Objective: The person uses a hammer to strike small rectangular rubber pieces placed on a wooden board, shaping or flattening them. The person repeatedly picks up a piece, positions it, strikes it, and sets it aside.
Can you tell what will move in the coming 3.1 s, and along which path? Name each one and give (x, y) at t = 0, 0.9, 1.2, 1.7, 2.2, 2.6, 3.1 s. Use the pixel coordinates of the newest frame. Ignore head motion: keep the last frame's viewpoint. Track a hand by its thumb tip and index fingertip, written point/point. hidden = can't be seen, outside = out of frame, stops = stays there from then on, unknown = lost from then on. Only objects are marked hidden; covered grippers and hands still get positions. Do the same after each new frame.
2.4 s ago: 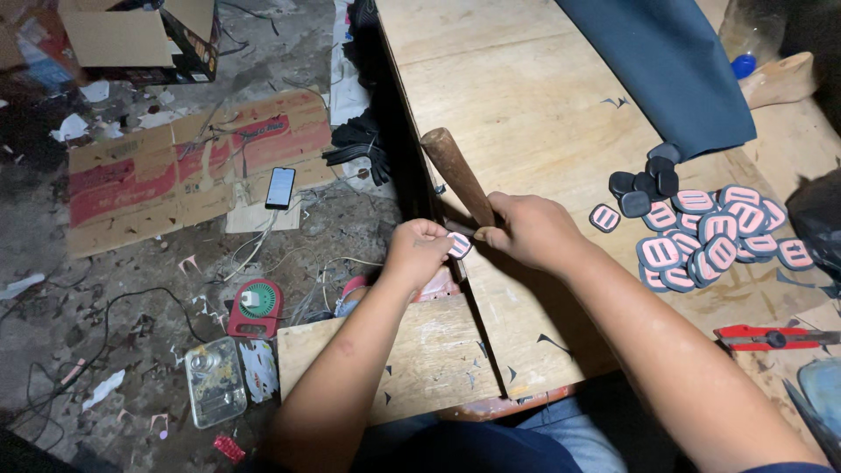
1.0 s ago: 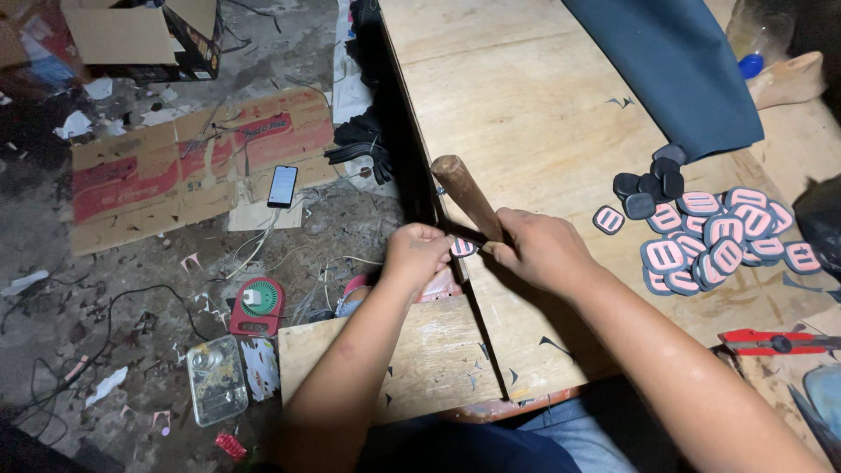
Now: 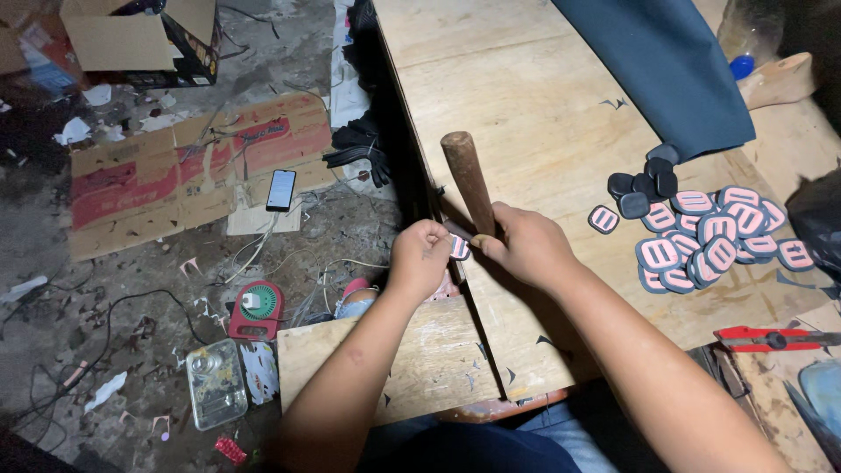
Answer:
wooden-handled blade tool: (470, 187) (472, 188) (463, 198) (481, 199) (463, 196) (457, 186) (517, 208)
right hand: (479, 243)/(486, 219) (482, 244)/(493, 225) (482, 248)/(493, 231) (485, 251)/(494, 235) (486, 247)/(499, 229) (479, 238)/(489, 221) (513, 270)/(520, 254)

